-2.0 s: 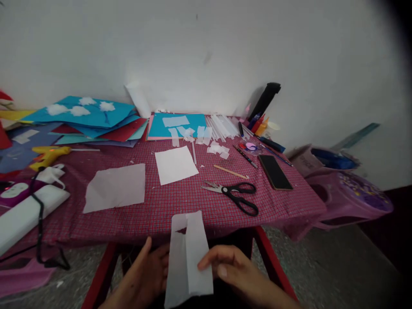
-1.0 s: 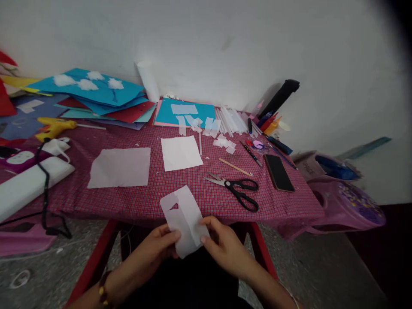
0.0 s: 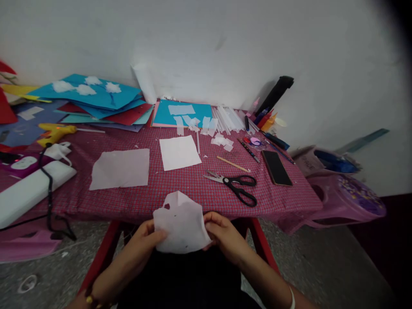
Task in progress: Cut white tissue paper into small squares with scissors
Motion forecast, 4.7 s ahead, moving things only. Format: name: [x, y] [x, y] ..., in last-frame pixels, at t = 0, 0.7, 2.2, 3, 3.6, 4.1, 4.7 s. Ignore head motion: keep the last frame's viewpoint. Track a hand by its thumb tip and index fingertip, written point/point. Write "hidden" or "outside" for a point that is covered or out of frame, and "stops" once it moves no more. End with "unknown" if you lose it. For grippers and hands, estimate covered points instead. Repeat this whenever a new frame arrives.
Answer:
white tissue paper sheet: [181, 225] [189, 205] [195, 164] [185, 195] [185, 185] stops
left hand: [170, 232]/[169, 227] [167, 187]/[168, 188] [178, 156]/[180, 158] [158, 215]/[172, 206] [168, 195]/[163, 204] [168, 197]/[161, 204] [165, 200]/[167, 193]
right hand: [204, 225]/[202, 226] [200, 212]/[199, 201] [206, 166]/[205, 166] [210, 212]/[200, 209] [206, 194]/[205, 197] [207, 196]/[203, 189] [211, 192]/[207, 184]

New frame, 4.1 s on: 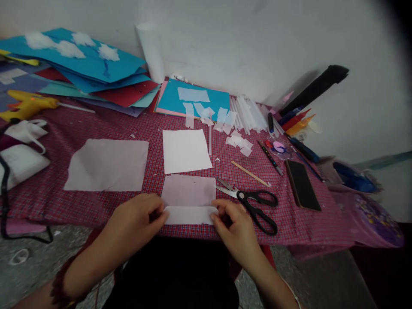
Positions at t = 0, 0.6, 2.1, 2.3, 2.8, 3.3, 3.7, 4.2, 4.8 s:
white tissue paper sheet: [189, 199] [189, 199] [188, 197] [189, 200] [195, 194] [196, 196] [196, 198] stops
black-handled scissors: [248, 199] [248, 199] [248, 199] [248, 199] [249, 200] [249, 204] [268, 208] [252, 226] [244, 229]
left hand: [165, 212]/[155, 221] [161, 214]/[164, 204] [184, 245]/[191, 215] [182, 249]/[190, 218] [201, 213]/[204, 210] [200, 213]/[200, 218] [203, 213]/[202, 220] [205, 215]/[203, 221] [204, 211]/[207, 216]
right hand: [215, 215]/[212, 205] [222, 211]/[217, 199] [199, 250]/[192, 215] [218, 245]/[211, 215] [262, 222]/[257, 200] [264, 215]/[254, 193] [277, 217]/[263, 195] [268, 232]/[241, 213] [261, 229]/[235, 218]

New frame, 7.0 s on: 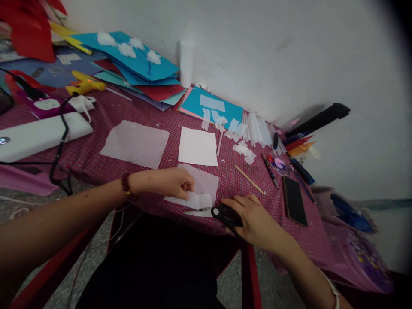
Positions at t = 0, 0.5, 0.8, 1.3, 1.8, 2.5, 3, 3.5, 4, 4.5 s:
white tissue paper sheet: [198, 185] [199, 184] [201, 183] [200, 184] [201, 184] [201, 184] [202, 186] [186, 181] stops
black-handled scissors: [223, 214] [215, 211] [213, 211] [213, 213] [210, 209] [203, 211] [207, 217] [248, 226] [228, 161] [217, 130]
white tissue paper strip: hidden hidden hidden hidden hidden hidden [186, 198] [185, 167] [208, 108] [205, 109]
left hand: [186, 197]/[191, 196] [187, 194]/[187, 199] [185, 193]/[187, 198] [184, 194]/[186, 199] [184, 194]/[185, 199] [185, 193]/[182, 197] [184, 193]/[183, 198] [193, 163]/[191, 166] [205, 101]/[210, 105] [204, 106]/[206, 106]
right hand: [231, 222]/[222, 203] [224, 220]/[213, 201] [220, 222]/[211, 201] [225, 220]/[215, 201] [220, 216]/[214, 201] [207, 224]/[208, 205] [215, 228]/[210, 210] [250, 248]/[234, 217] [241, 164]/[209, 162] [227, 125]/[202, 131]

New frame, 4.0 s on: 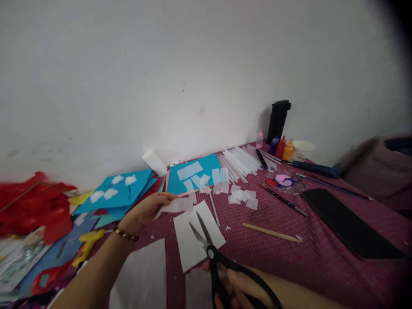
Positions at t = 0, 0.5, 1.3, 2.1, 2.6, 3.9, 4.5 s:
black-handled scissors: [219, 261] [196, 219] [192, 220] [190, 216] stops
white tissue paper strip: [177, 205] [179, 200] [177, 201] [176, 200] [165, 199] [173, 199] [164, 198]
left hand: [171, 205]/[178, 200] [177, 200]/[178, 197] [178, 201]/[179, 202] [177, 200]/[178, 198] [169, 195]/[166, 200] [177, 195]/[177, 192] [166, 197]/[161, 205]
right hand: [227, 269]/[205, 270] [197, 215]/[187, 223] [183, 224]/[184, 227] [184, 217]/[184, 227] [188, 214]/[185, 227] [191, 208]/[186, 221] [191, 208]/[186, 222]

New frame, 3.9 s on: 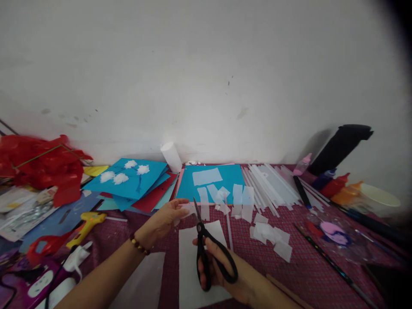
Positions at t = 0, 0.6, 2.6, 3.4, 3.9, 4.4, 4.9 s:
black-handled scissors: [204, 237] [205, 239] [211, 246] [203, 262] [200, 251] [194, 246] [195, 241]
white tissue paper strip: [185, 210] [175, 207] [179, 208] [180, 227] [181, 219] [174, 218] [164, 219]
left hand: [193, 209]/[191, 202] [179, 207]/[171, 214] [180, 207]/[177, 207] [182, 225]/[174, 230] [185, 216]/[178, 221] [182, 213]/[178, 220] [167, 221]/[164, 225]
right hand: [209, 238]/[195, 244] [208, 235]/[195, 245] [217, 247]/[198, 252] [194, 277]/[194, 270] [195, 260]/[192, 258] [186, 249]/[191, 251] [191, 242]/[191, 245]

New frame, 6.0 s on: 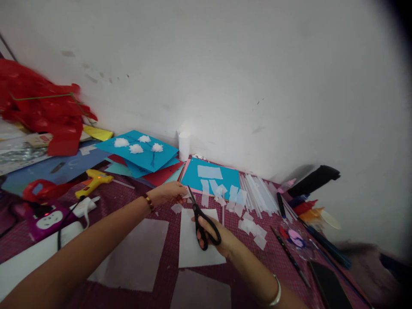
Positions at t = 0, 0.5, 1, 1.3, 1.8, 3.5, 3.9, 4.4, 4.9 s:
black-handled scissors: [200, 216] [203, 213] [237, 241] [264, 274] [285, 268] outside outside hidden hidden
white tissue paper strip: [185, 193] [182, 192] [182, 199] [195, 203] hidden hidden hidden hidden hidden
left hand: [190, 195]/[185, 197] [182, 195]/[182, 195] [183, 199]/[187, 194] [194, 212]/[193, 214] [201, 277]/[197, 285] unknown
right hand: [199, 216]/[193, 221] [207, 210]/[195, 221] [247, 248]/[228, 245] [273, 290]/[253, 270] [300, 291]/[269, 274] outside outside outside/[224, 297] [237, 303]/[219, 289]

